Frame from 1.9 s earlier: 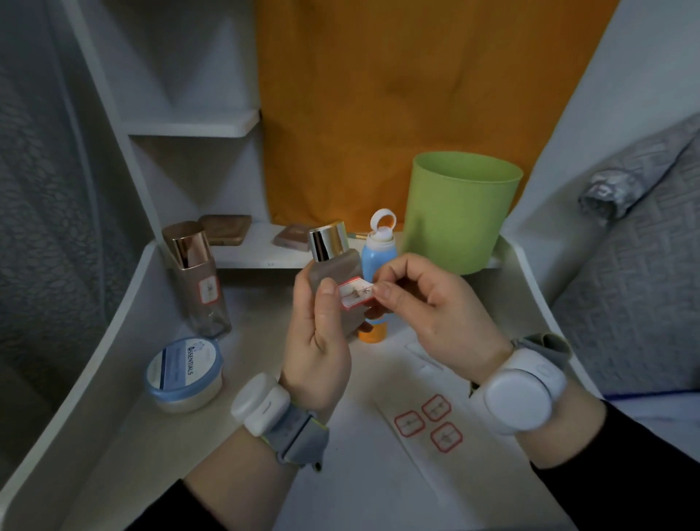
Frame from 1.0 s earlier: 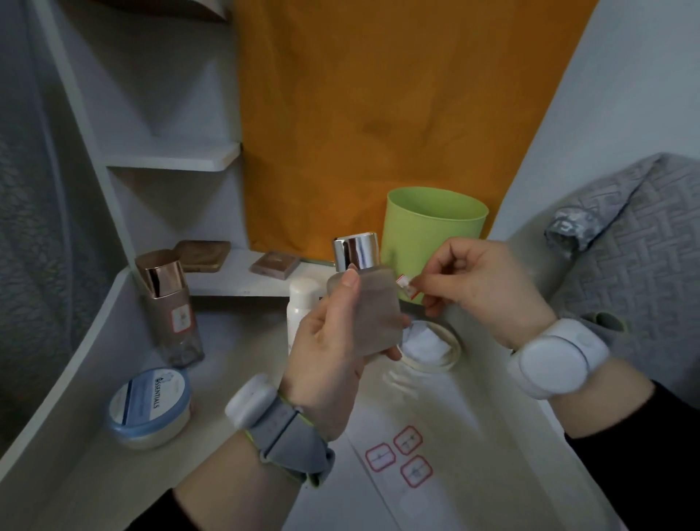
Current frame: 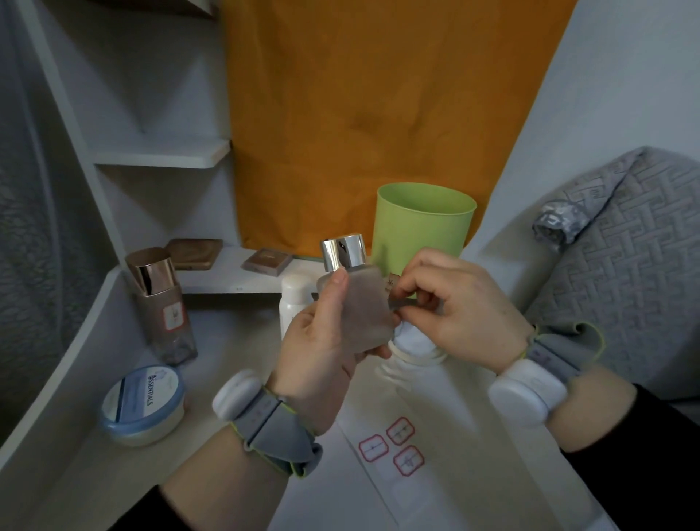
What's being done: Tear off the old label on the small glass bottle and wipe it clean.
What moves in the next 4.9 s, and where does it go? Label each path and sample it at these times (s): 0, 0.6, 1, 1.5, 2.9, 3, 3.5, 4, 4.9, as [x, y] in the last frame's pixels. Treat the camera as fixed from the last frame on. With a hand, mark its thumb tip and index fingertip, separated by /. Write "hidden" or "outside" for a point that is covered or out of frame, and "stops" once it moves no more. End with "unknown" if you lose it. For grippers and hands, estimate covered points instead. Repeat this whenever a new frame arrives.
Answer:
small frosted glass bottle with silver cap: [355, 294] [383, 278] [412, 248] [416, 239] [411, 244] [410, 245] [405, 268] [369, 344] [318, 373]
old red-bordered label: [394, 291] [423, 261] [463, 197] [454, 210] [455, 211] [453, 213] hidden hidden hidden
left hand: [349, 273]/[385, 284] [380, 248]/[415, 278] [410, 216]/[437, 245] [415, 207]/[434, 230] [408, 213]/[429, 234] [406, 214]/[429, 236] [403, 240]/[428, 259] [367, 319]/[381, 324] [321, 361]/[327, 341]
right hand: [398, 309]/[396, 299] [431, 262]/[436, 259] [464, 194]/[468, 190] [461, 216]/[461, 212] [460, 225]/[451, 204] [457, 226]/[448, 204] [450, 230]/[453, 202] [408, 339]/[409, 317] [396, 425]/[370, 390]

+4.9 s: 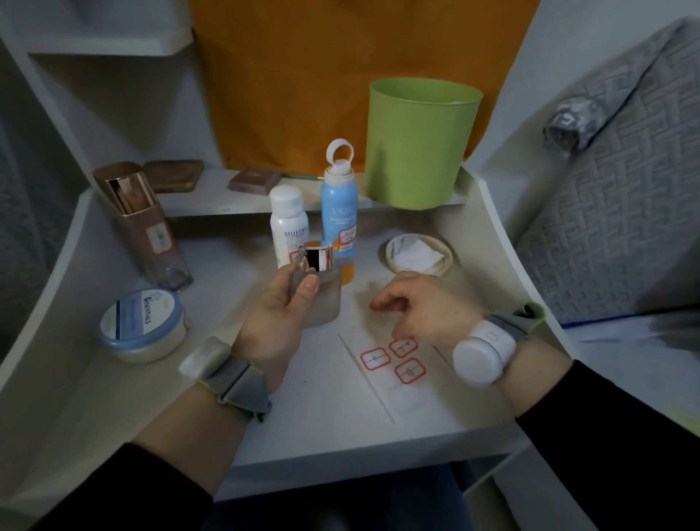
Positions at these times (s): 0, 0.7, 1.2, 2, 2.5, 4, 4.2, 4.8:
small frosted glass bottle with silver cap: [316, 287] [314, 289] [317, 283] [324, 280] [325, 281] [307, 273] [306, 280] [301, 284]
small white wipe: hidden hidden [395, 289] [318, 288] [331, 280] [399, 292] [391, 292] hidden
white label backing sheet: [396, 367] [396, 367] [396, 367] [396, 367] [396, 367] [396, 367] [396, 367] [382, 372]
left hand: [318, 275]/[323, 255] [318, 288]/[317, 264] [320, 272]/[320, 266] [301, 264]/[344, 262] [303, 259]/[345, 263] [308, 267]/[304, 247] [307, 276]/[303, 252] [303, 292]/[289, 263]
right hand: [396, 333]/[370, 304] [401, 301]/[380, 288] [392, 290]/[389, 285] [334, 287]/[328, 284] [341, 285]/[338, 282] [409, 283]/[401, 283] [398, 295]/[392, 294] [382, 305]/[381, 303]

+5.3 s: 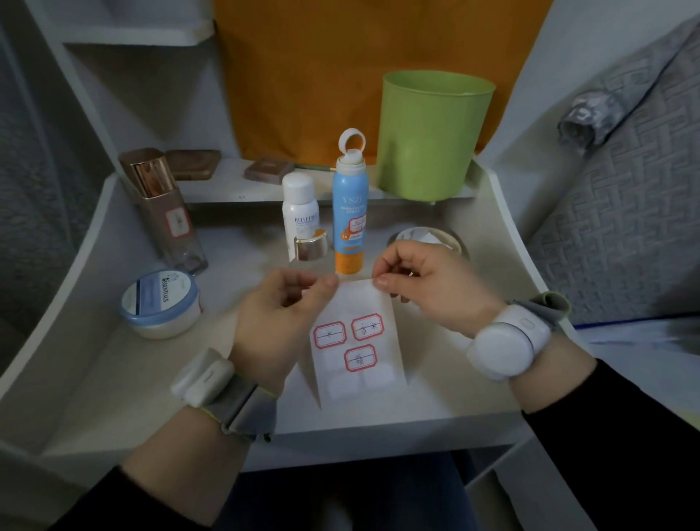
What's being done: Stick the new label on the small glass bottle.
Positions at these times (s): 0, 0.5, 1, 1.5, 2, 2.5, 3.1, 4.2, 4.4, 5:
small frosted glass bottle with silver cap: [313, 263] [313, 263] [313, 263] [313, 263] [313, 263] [313, 263] [313, 263] [310, 263] [296, 258] [266, 246]
white label backing sheet: [355, 340] [357, 324] [360, 327] [363, 330] [364, 336] [365, 334] [360, 338] [361, 365] stops
new red-bordered label: [367, 326] [365, 304] [369, 306] [371, 312] [372, 315] [375, 319] [385, 310] [352, 281] [347, 266] [279, 234]
left hand: [331, 273]/[322, 278] [354, 288]/[360, 280] [353, 276]/[364, 272] [353, 285]/[358, 286] [379, 290]/[365, 289] [373, 291]/[360, 290] [364, 287]/[353, 295] [346, 283]/[316, 246] [335, 283]/[307, 243] [294, 245]/[283, 236]
right hand: [374, 283]/[377, 279] [374, 288]/[370, 276] [379, 291]/[380, 281] [388, 295]/[383, 297] [389, 300]/[385, 301] [387, 312]/[385, 314] [398, 301]/[400, 301] [354, 284]/[364, 280] [345, 273]/[361, 268] [308, 236]/[308, 239]

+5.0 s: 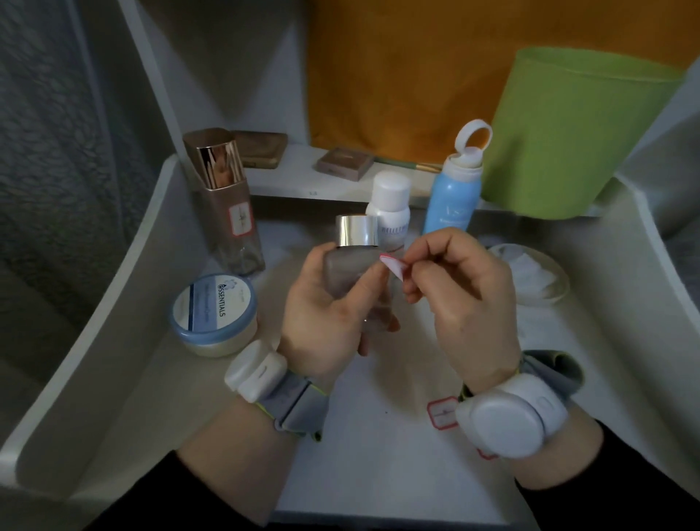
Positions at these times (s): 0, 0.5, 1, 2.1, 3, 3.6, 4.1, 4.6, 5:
small frosted glass bottle with silver cap: [358, 270] [366, 273] [374, 274] [360, 264] [359, 263] [363, 263] stops
new red-bordered label: [393, 265] [396, 242] [397, 202] [386, 273] [369, 269] [371, 276] stops
left hand: [380, 263]/[362, 248] [342, 245]/[365, 255] [321, 240]/[378, 251] [343, 259]/[345, 216] [367, 273]/[353, 220] [371, 284]/[348, 220] [372, 288]/[349, 222] [374, 277]/[350, 220] [375, 284]/[350, 223]
right hand: [414, 262]/[407, 263] [397, 270]/[408, 245] [357, 279]/[406, 201] [386, 281]/[391, 272] [392, 271]/[379, 264] [388, 267]/[390, 263] [375, 268]/[388, 264] [380, 266]/[389, 264] [373, 268]/[388, 261]

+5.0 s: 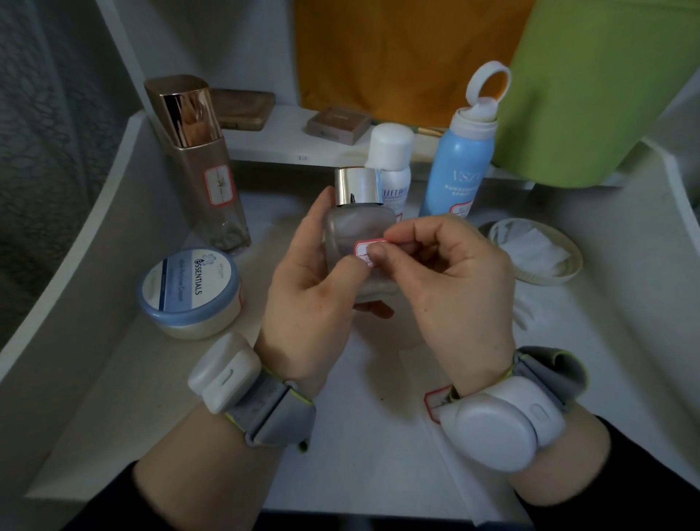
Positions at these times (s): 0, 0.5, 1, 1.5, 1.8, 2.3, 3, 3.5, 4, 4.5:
small frosted glass bottle with silver cap: [360, 232] [360, 236] [364, 237] [378, 232] [372, 229] [379, 225] [381, 219] [385, 227] [370, 223] [323, 206]
new red-bordered label: [370, 251] [365, 256] [368, 252] [379, 256] [368, 253] [371, 254] [373, 251] [377, 255] [362, 251] [325, 233]
left hand: [371, 259]/[343, 191] [356, 250]/[349, 189] [341, 233]/[327, 189] [358, 236]/[335, 183] [341, 235]/[334, 180] [350, 232]/[335, 177] [333, 227]/[337, 176] [341, 227]/[339, 180] [325, 216]/[326, 178] [356, 261]/[303, 190]
right hand: [369, 241]/[386, 233] [374, 241]/[396, 223] [373, 250]/[395, 225] [390, 233]/[383, 223] [375, 239]/[377, 220] [371, 246]/[379, 222] [408, 216]/[377, 239] [400, 220]/[379, 238] [363, 263]/[354, 240] [409, 278]/[384, 222]

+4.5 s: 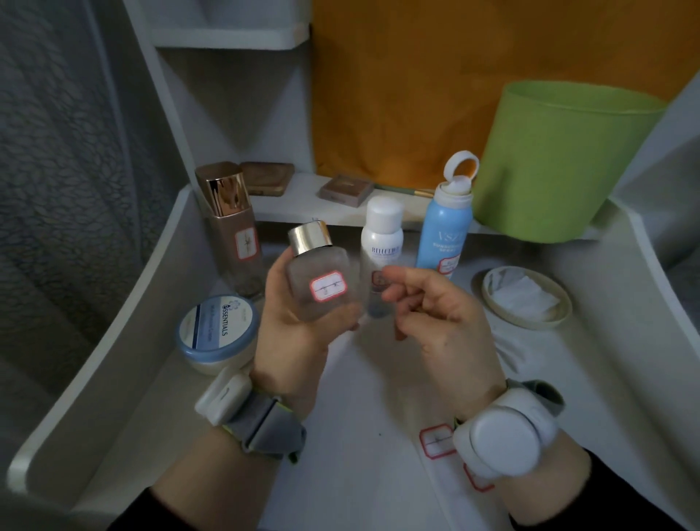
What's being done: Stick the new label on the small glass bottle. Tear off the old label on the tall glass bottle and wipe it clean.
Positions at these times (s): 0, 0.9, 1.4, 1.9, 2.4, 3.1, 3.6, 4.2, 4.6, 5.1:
tall glass bottle with rose-gold cap: [233, 232] [233, 232] [233, 232] [233, 232] [239, 227] [285, 220] [391, 295] stops
left hand: [356, 309]/[314, 248] [342, 285]/[306, 252] [322, 314]/[297, 259] [272, 271]/[229, 231] [252, 241]/[214, 227] [305, 204]/[279, 194] [363, 260]/[390, 269] [372, 267]/[399, 270] [371, 275]/[396, 282] [369, 268]/[393, 283]
right hand: [402, 323]/[380, 276] [407, 315]/[386, 298] [404, 311]/[386, 294] [379, 311]/[353, 299] [357, 322]/[330, 315] [387, 291]/[371, 282] [405, 282]/[412, 247] [411, 287]/[415, 274] [419, 281]/[418, 282] [408, 283]/[417, 272]

